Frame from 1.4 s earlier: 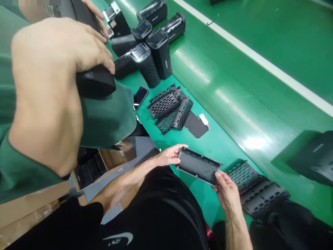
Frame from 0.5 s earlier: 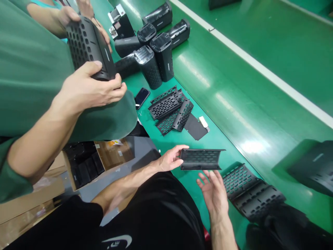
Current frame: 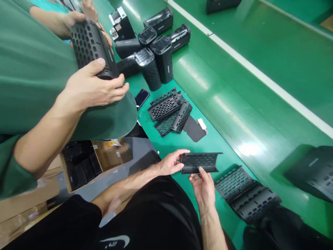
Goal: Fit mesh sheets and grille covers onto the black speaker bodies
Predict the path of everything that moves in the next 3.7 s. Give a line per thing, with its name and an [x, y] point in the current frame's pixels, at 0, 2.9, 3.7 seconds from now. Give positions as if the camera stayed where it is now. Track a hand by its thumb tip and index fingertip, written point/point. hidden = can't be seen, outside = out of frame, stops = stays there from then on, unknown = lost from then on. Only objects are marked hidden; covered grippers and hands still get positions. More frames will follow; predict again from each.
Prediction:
black speaker body: hidden [217, 180] [213, 162]
left hand: [183, 167]/[190, 153] [197, 161]/[214, 171] [207, 156]/[210, 149]
right hand: [199, 168]/[201, 168] [219, 158]/[251, 152] [198, 184]/[244, 180]

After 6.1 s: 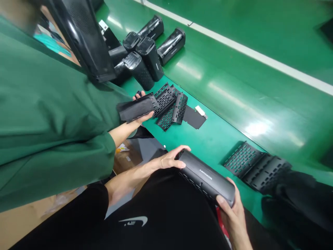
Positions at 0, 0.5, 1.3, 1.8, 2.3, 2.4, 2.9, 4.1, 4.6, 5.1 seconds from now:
black perforated grille cover with mesh lining: [198, 185] [196, 188] [200, 175] [199, 174] [199, 171] [200, 170] [203, 164] [208, 121] [212, 115] [230, 115]
black speaker body: [206, 176] [204, 177] [201, 174] [199, 173] [199, 171] [200, 169] [202, 164] [207, 122] [211, 117] [229, 116]
left hand: [185, 168]/[191, 151] [187, 171]/[188, 154] [190, 155]/[188, 149] [182, 156]/[188, 147] [190, 153]/[189, 146] [189, 147]/[190, 144] [189, 135]/[191, 136] [198, 135]/[194, 120] [211, 103]/[207, 104] [225, 121]/[216, 104]
right hand: [221, 195]/[228, 179] [216, 193]/[225, 180] [217, 174]/[215, 173] [216, 173]/[215, 172] [214, 170]/[212, 175] [214, 169]/[213, 174] [221, 167]/[215, 169] [221, 130]/[215, 127] [220, 121]/[215, 120] [236, 128]/[228, 125]

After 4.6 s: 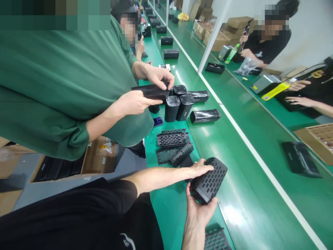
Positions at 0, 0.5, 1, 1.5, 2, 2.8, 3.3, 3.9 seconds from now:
black perforated grille cover with mesh lining: [210, 181] [230, 192] [281, 207] [287, 230] stops
black speaker body: [208, 181] [227, 192] [275, 206] [280, 227] stops
black perforated grille cover: [216, 239] [216, 239] [216, 239] [222, 242] [177, 201] [177, 205] stops
black mesh sheet: [186, 163] [186, 163] [186, 163] [186, 163] [186, 163] [194, 180] [196, 181] [235, 220]
left hand: [213, 169]/[208, 166] [218, 195]/[216, 173] [237, 207]/[235, 191] [192, 207]/[189, 205] [174, 188]/[172, 188] [182, 169]/[183, 165] [187, 168]/[187, 168] [187, 168]/[185, 167]
right hand: [215, 191]/[210, 187] [225, 208]/[218, 200] [262, 207]/[256, 208] [220, 232]/[215, 237] [183, 207]/[182, 207] [197, 187]/[198, 190] [194, 177]/[191, 179] [247, 232]/[246, 243]

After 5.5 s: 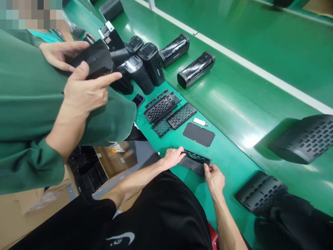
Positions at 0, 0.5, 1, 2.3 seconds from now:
black perforated grille cover: [195, 160] [194, 165] [200, 167] [189, 155]
black mesh sheet: [194, 165] [194, 165] [200, 166] [189, 155]
left hand: [184, 155]/[182, 152] [184, 152]/[182, 152] [188, 153]/[185, 150] [177, 146]/[177, 143]
right hand: [205, 163]/[207, 168] [208, 161]/[213, 163] [216, 167]/[219, 169] [201, 159]/[206, 158]

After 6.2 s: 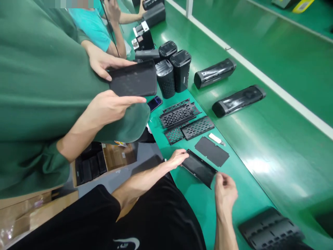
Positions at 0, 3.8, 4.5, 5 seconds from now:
black perforated grille cover: [199, 168] [218, 189] [223, 213] [246, 193]
black speaker body: hidden [241, 185] [251, 226] [232, 191]
left hand: [187, 155]/[187, 158] [227, 164]/[230, 162] [236, 188]/[267, 168] [243, 187]/[242, 171]
right hand: [211, 171]/[211, 172] [219, 199]/[284, 216] [243, 248]/outside [223, 233]/[266, 230]

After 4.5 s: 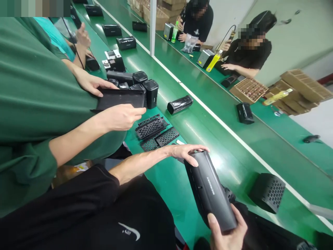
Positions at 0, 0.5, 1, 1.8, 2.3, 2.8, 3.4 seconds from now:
black perforated grille cover: [196, 191] [205, 172] [193, 197] [188, 199] [175, 209] [181, 199] [189, 192]
black speaker body: [211, 191] [198, 175] [200, 190] [195, 192] [182, 201] [184, 195] [189, 191]
left hand: [199, 166]/[211, 151] [203, 166]/[201, 161] [167, 143]/[174, 137] [182, 179]/[188, 160] [171, 187]/[175, 171] [135, 96]/[147, 108] [123, 86]/[135, 93]
right hand: [210, 210]/[232, 204] [198, 202]/[218, 189] [212, 204]/[219, 194] [204, 212]/[216, 202] unknown

